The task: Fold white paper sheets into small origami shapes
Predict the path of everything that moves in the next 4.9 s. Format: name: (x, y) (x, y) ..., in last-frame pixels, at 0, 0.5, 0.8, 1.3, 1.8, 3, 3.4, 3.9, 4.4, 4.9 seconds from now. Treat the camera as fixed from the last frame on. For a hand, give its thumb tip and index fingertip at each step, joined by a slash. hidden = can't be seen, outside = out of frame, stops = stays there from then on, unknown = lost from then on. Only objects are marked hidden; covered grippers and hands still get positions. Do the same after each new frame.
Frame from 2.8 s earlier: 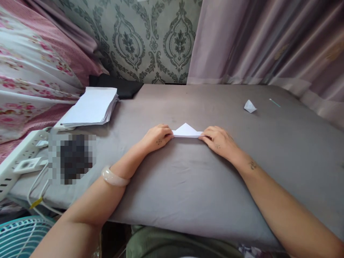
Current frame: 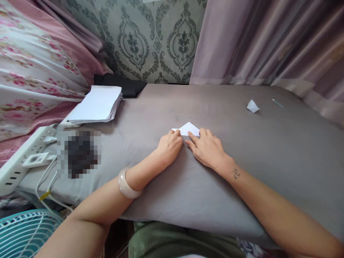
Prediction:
white origami paper: (188, 130) (191, 131) (194, 132) (204, 126) (213, 133) (185, 120) (184, 125) (184, 124) (190, 125) (189, 127)
left hand: (176, 143)/(179, 143) (185, 136)/(184, 134) (188, 136)/(186, 134) (192, 126)/(189, 131) (206, 138)/(198, 142) (184, 98)/(184, 103) (182, 105)/(185, 105) (184, 106)/(185, 104) (189, 108)/(191, 103) (189, 108)/(190, 104)
right hand: (187, 142)/(189, 133) (199, 139)/(201, 139) (202, 138)/(202, 133) (216, 124)/(215, 121) (217, 125)/(213, 125) (189, 107)/(192, 107) (186, 112)/(183, 106) (188, 111)/(182, 105) (192, 106)/(187, 109) (192, 106)/(187, 106)

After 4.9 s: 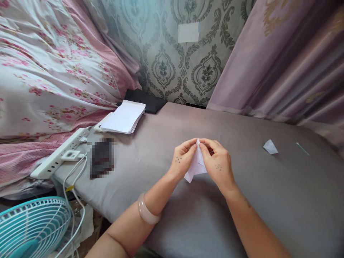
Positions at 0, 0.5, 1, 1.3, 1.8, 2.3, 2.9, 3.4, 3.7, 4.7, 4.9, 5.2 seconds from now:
white origami paper: (197, 162) (199, 163) (195, 164) (192, 163) (190, 158) (192, 162) (190, 162) (188, 161) (187, 162) (194, 160) (193, 161) (194, 168)
left hand: (200, 145)/(201, 140) (201, 145)/(204, 141) (198, 142)/(199, 143) (194, 139)/(196, 141) (190, 137)/(192, 139) (190, 138)/(192, 140) (190, 142)/(189, 143) (189, 142)/(187, 145) (189, 143)/(188, 145) (194, 143)/(193, 142) (195, 143)/(192, 144) (196, 145)/(193, 149)
right hand: (203, 144)/(198, 141) (200, 143)/(198, 142) (197, 145)/(194, 145) (194, 147)/(191, 152) (191, 147)/(196, 141) (193, 147)/(192, 142) (191, 148)/(190, 142) (189, 150)/(187, 140) (192, 150)/(187, 139) (197, 144)/(194, 144) (195, 146)/(193, 146) (192, 148)/(192, 152)

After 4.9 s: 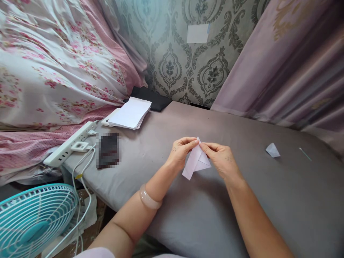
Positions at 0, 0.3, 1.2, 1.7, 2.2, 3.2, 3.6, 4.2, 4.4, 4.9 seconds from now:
white origami paper: (197, 158) (197, 165) (195, 166) (196, 166) (203, 160) (201, 150) (200, 151) (196, 150) (197, 150) (199, 154)
left hand: (200, 141)/(197, 142) (201, 143)/(197, 147) (199, 147)/(194, 149) (199, 148)/(196, 150) (198, 146)/(199, 143) (199, 140)/(198, 140) (201, 141)/(199, 143) (196, 138)/(197, 137) (199, 140)/(199, 136) (204, 144)/(204, 139)
right hand: (200, 144)/(198, 144) (197, 146)/(196, 149) (194, 151)/(195, 153) (195, 153)/(196, 154) (203, 150)/(203, 151) (213, 140)/(211, 144) (204, 143)/(205, 143) (202, 144)/(198, 138) (202, 144)/(199, 137) (205, 143)/(203, 141)

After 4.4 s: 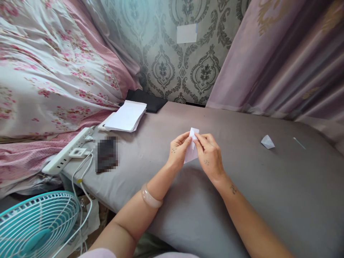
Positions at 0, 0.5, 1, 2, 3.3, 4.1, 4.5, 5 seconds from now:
white origami paper: (191, 147) (194, 151) (196, 153) (193, 154) (191, 154) (188, 153) (186, 152) (183, 153)
left hand: (193, 137)/(193, 133) (197, 140)/(198, 135) (199, 141)/(200, 135) (194, 136)/(196, 137) (191, 136)/(191, 136) (189, 134)/(187, 135) stops
right hand: (196, 140)/(193, 134) (199, 140)/(197, 137) (203, 138)/(198, 134) (195, 139)/(191, 139) (189, 141)/(190, 136) (190, 140)/(188, 133) (188, 141)/(187, 134) (190, 144)/(184, 132)

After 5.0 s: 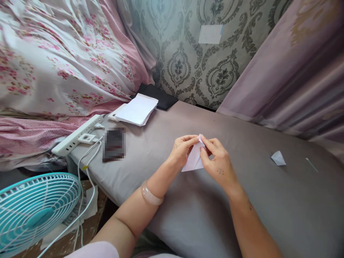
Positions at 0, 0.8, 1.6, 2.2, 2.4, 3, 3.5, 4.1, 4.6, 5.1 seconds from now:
white origami paper: (195, 156) (197, 158) (201, 164) (200, 166) (200, 168) (219, 168) (220, 168) (212, 167) (210, 157) (206, 156)
left hand: (203, 138)/(200, 138) (204, 140)/(204, 140) (206, 143)/(203, 146) (206, 149)/(202, 150) (206, 151)/(201, 151) (216, 160)/(214, 158) (220, 164)/(218, 162) (217, 169)/(216, 164) (204, 155)/(208, 152) (207, 156)/(209, 151)
right hand: (203, 148)/(198, 135) (208, 147)/(201, 139) (203, 146)/(201, 148) (201, 153)/(201, 153) (201, 155)/(201, 156) (223, 157)/(221, 156) (226, 157)/(222, 157) (218, 156)/(215, 152) (215, 159)/(216, 149) (216, 161)/(216, 148)

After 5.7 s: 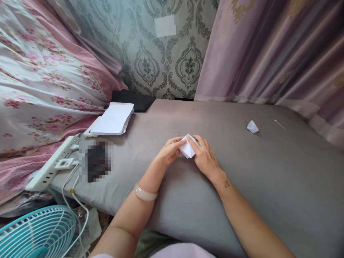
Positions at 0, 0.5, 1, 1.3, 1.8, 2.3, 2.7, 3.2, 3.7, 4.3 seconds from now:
left hand: (187, 142)/(190, 138) (189, 142)/(191, 141) (184, 145)/(185, 146) (183, 146)/(182, 145) (182, 145)/(182, 145) (180, 146)/(183, 146) (180, 146)/(183, 144) (180, 154)/(187, 153) (178, 155)/(186, 150) (182, 155)/(187, 152)
right hand: (200, 150)/(187, 137) (196, 143)/(194, 145) (197, 146)/(195, 145) (198, 147)/(195, 145) (190, 147)/(186, 145) (190, 145)/(188, 149) (189, 151)/(187, 145) (190, 151)/(186, 147) (189, 151)/(187, 146) (199, 154)/(189, 149)

